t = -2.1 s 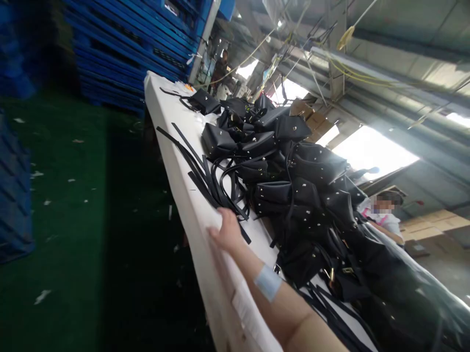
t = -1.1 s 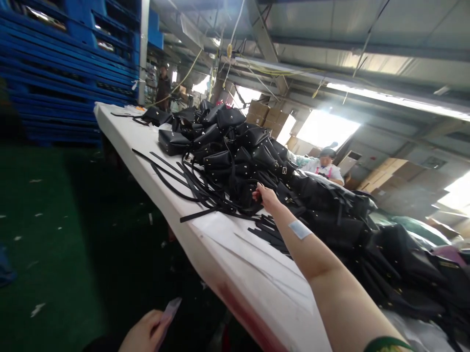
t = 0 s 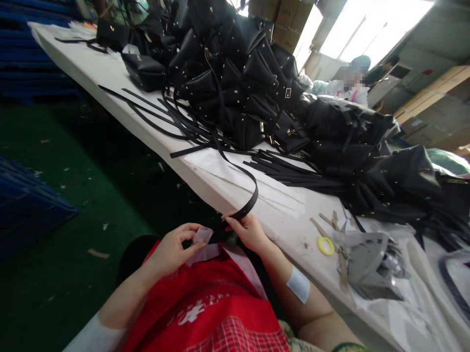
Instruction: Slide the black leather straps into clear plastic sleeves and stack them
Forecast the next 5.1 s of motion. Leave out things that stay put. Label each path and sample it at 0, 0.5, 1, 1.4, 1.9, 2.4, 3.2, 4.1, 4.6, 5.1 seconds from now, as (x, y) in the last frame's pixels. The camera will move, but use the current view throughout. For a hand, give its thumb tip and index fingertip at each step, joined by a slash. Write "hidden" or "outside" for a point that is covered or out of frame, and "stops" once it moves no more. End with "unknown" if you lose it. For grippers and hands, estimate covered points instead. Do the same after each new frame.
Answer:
black leather strap: (253, 184) (272, 186) (271, 189) (251, 189) (252, 190) (264, 194) (271, 169) (256, 205) (275, 168) (310, 172)
clear plastic sleeve: (199, 242) (195, 250) (197, 256) (202, 246) (204, 252) (213, 244) (223, 220) (236, 223) (276, 167) (314, 172)
left hand: (205, 243)/(205, 242) (202, 248)/(204, 249) (204, 255)/(208, 257) (209, 244)/(210, 249) (211, 238)/(213, 251) (217, 232)/(215, 248) (231, 202)/(227, 220) (238, 244)/(232, 234) (208, 172)/(208, 166) (280, 170)/(282, 163)
right hand: (226, 219)/(220, 220) (252, 208)/(244, 209) (251, 210)/(244, 211) (222, 224)/(215, 226) (254, 187)/(242, 182) (264, 179)/(256, 170) (265, 167)/(244, 165) (291, 174)/(281, 179) (381, 154)/(375, 158) unknown

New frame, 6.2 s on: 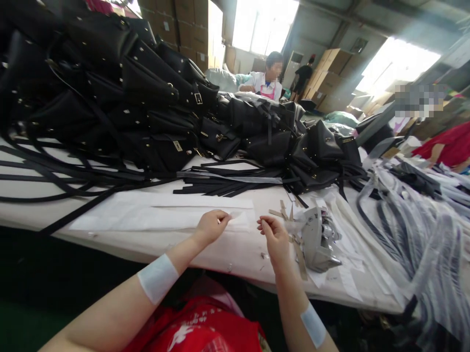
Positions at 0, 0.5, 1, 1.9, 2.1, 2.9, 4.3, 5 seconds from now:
black leather strap: (84, 208) (84, 208) (76, 214) (153, 214) (188, 208) (211, 216) (173, 216) (174, 217)
clear plastic sleeve: (184, 218) (147, 286) (90, 296) (135, 314) (161, 303) (157, 297) (170, 305) (174, 296)
left hand: (230, 218)/(230, 224) (136, 279)/(139, 287) (45, 254)/(51, 259) (115, 324)/(108, 343) (155, 301)/(143, 321) (161, 293)/(159, 297) (180, 292)/(186, 291) (190, 281)/(195, 276)
right hand: (261, 222)/(260, 219) (134, 296)/(141, 316) (118, 320)/(121, 303) (148, 266)/(135, 273) (177, 270)/(169, 265) (202, 244)/(196, 243) (202, 276)/(188, 257) (227, 258)/(220, 261)

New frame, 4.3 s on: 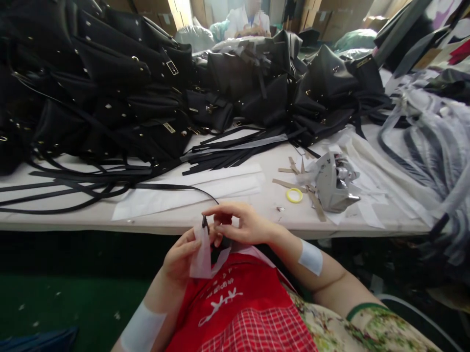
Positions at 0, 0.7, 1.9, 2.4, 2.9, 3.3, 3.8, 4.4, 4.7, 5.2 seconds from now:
black leather strap: (180, 188) (183, 188) hidden (218, 171) (224, 167) (232, 189) (208, 177) (187, 187) (162, 187) (161, 191)
clear plastic sleeve: (201, 254) (203, 247) hidden (263, 216) (263, 210) (258, 206) (253, 215) (234, 223) (218, 231) (200, 242)
red thread snips: hidden hidden hidden hidden hidden hidden (345, 151) (287, 175) (245, 190) (247, 192)
left hand: (201, 241)/(209, 242) (208, 233)/(213, 230) unknown
right hand: (216, 227)/(201, 215) (238, 211)/(232, 215) (346, 160)/(342, 157) (338, 158)/(339, 158) (346, 156)/(347, 157) (337, 157)/(338, 156) (356, 147)/(353, 146) (290, 185)/(291, 186) (246, 194)/(236, 189) (245, 193)/(240, 193)

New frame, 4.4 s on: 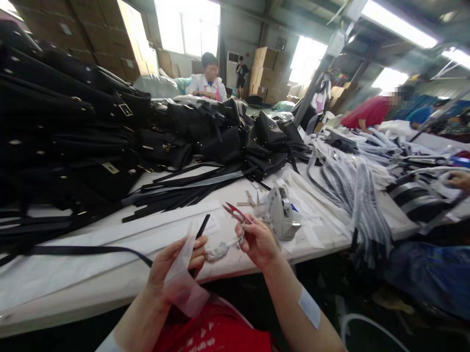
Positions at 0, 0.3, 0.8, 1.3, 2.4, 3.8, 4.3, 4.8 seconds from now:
black leather strap: (117, 249) (85, 255) (74, 263) (72, 270) (80, 271) (92, 275) hidden hidden
clear plastic sleeve: (182, 282) (159, 298) (129, 325) (126, 324) (132, 330) (157, 317) hidden hidden
red thread snips: (238, 215) (198, 236) (201, 238) (193, 239) (195, 244) (236, 242) (293, 190) (285, 194)
left hand: (193, 242)/(188, 246) (168, 252)/(164, 256) (156, 261)/(145, 272) (155, 265)/(146, 276) (164, 271)/(153, 279) (185, 277)/(176, 283) unknown
right hand: (241, 225)/(243, 225) (198, 241)/(188, 236) (197, 241)/(193, 240) (185, 247)/(188, 249) (186, 251)/(188, 252) (231, 247)/(229, 247) (294, 192)/(293, 189) unknown

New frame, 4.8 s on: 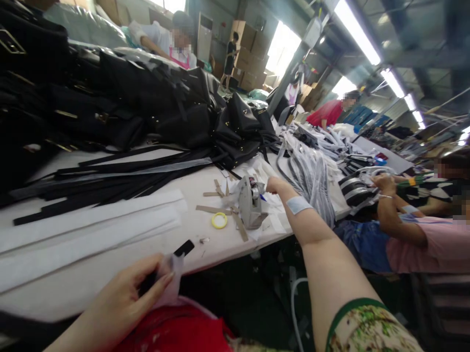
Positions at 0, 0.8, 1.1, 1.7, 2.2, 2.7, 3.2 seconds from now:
black leather strap: hidden (34, 332) (32, 327) outside outside outside outside
clear plastic sleeve: hidden hidden hidden (224, 319) (270, 326) (267, 330) (261, 330)
blue lighter: (269, 198) (281, 196) (245, 235) (263, 284) (299, 314) (299, 315) (295, 316)

